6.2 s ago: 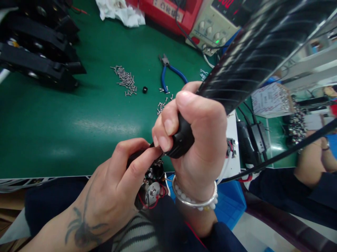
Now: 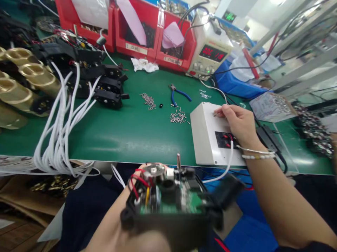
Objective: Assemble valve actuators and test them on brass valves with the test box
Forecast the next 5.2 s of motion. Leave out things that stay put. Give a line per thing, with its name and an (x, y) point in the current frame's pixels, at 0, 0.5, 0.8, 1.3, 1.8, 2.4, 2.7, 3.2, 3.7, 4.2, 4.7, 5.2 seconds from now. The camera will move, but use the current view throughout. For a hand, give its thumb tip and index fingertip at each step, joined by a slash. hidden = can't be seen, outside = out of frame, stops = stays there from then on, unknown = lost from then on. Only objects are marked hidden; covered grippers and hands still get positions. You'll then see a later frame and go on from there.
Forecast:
open actuator on brass valve: hidden (167, 214) (176, 218) (177, 211) (172, 216) (173, 231) (172, 234) (164, 205) (170, 213) (171, 221) (172, 224) (175, 221)
right hand: (220, 105)/(214, 114) (215, 107)/(212, 111) (212, 108)/(212, 110) (212, 108)/(213, 111) (212, 108)/(212, 110) (211, 108)/(212, 110) (210, 108)/(212, 110) (212, 110)/(213, 111) (211, 111)/(210, 110) (215, 104)/(211, 109) (218, 102)/(212, 109) (220, 100)/(214, 114)

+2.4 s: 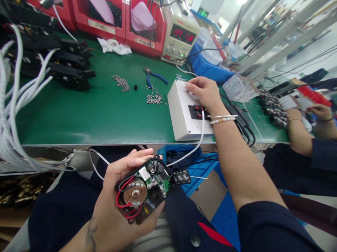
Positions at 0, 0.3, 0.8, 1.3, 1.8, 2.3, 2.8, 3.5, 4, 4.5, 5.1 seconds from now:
open actuator on brass valve: (144, 189) (143, 191) (137, 171) (144, 176) (144, 182) (144, 185) (145, 179) (148, 179) (150, 176) (150, 177) (150, 178)
left hand: (157, 190)/(145, 163) (158, 191)/(147, 165) (135, 151)/(144, 158) (141, 154)/(149, 155) (148, 167)/(144, 155) (146, 164)/(145, 156) (130, 151)/(155, 161) (138, 150)/(160, 165) (146, 150)/(163, 171) (142, 151)/(163, 172) (142, 151)/(163, 169)
right hand: (185, 85)/(185, 86) (184, 85)/(186, 87) (186, 87)/(186, 87) (185, 87)/(183, 86) (188, 80)/(185, 85) (190, 77)/(185, 85) (191, 75)/(187, 89) stops

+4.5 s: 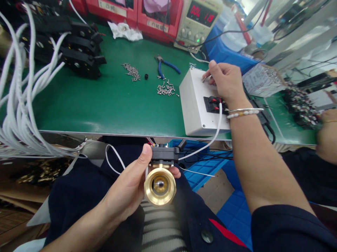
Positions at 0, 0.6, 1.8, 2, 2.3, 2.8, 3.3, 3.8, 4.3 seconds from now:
open actuator on brass valve: (161, 170) (161, 172) (166, 178) (166, 177) (166, 177) (167, 180) (166, 182) (166, 184) (157, 178)
left hand: (154, 143)/(174, 166) (153, 143)/(174, 164) (158, 148)/(173, 170) (159, 150)/(172, 171) (158, 150)/(173, 172) (158, 150)/(172, 170) (157, 150)/(173, 175) (156, 149)/(172, 176) (147, 144)/(169, 162)
right hand: (209, 62)/(201, 78) (208, 61)/(201, 78) (205, 67)/(203, 75) (202, 73)/(202, 74) (201, 74)/(202, 74) (202, 74)/(201, 75) (203, 71)/(202, 75) (202, 71)/(202, 73) (230, 47)/(228, 52)

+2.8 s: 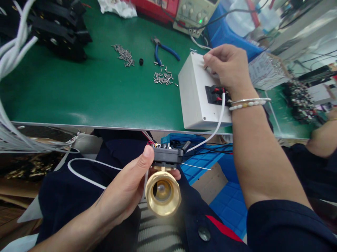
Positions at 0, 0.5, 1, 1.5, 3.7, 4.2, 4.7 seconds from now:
open actuator on brass valve: (164, 175) (163, 177) (162, 178) (153, 173) (234, 194) (234, 194) hidden
left hand: (154, 145)/(170, 166) (153, 145)/(170, 171) (151, 144)/(169, 172) (141, 138)/(166, 157) unknown
right hand: (204, 60)/(203, 60) (206, 56)/(204, 60) (205, 55)/(204, 58) (240, 24)/(237, 31) (250, 195)/(248, 200) unknown

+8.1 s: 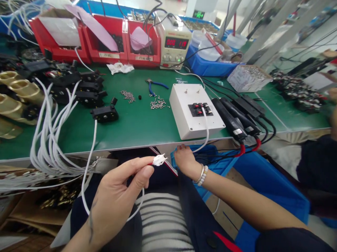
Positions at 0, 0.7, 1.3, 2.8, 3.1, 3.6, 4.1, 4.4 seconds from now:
white test lead with connector: (206, 140) (217, 142) (216, 141) (210, 141) (217, 142) (208, 155) (213, 149) (199, 144)
left hand: (152, 165)/(159, 163) (153, 173)/(161, 168) (157, 180)/(161, 168) (160, 180)/(161, 193) (161, 181)/(164, 190) (158, 170)/(155, 185) (168, 175)/(173, 173) (113, 125)/(109, 118)
right hand: (173, 160)/(177, 155) (176, 169)/(176, 175) (174, 174)/(178, 183) (171, 182)/(173, 191) (172, 181)/(177, 192) (173, 146)/(175, 149) (187, 82)/(183, 90) (187, 77)/(184, 90)

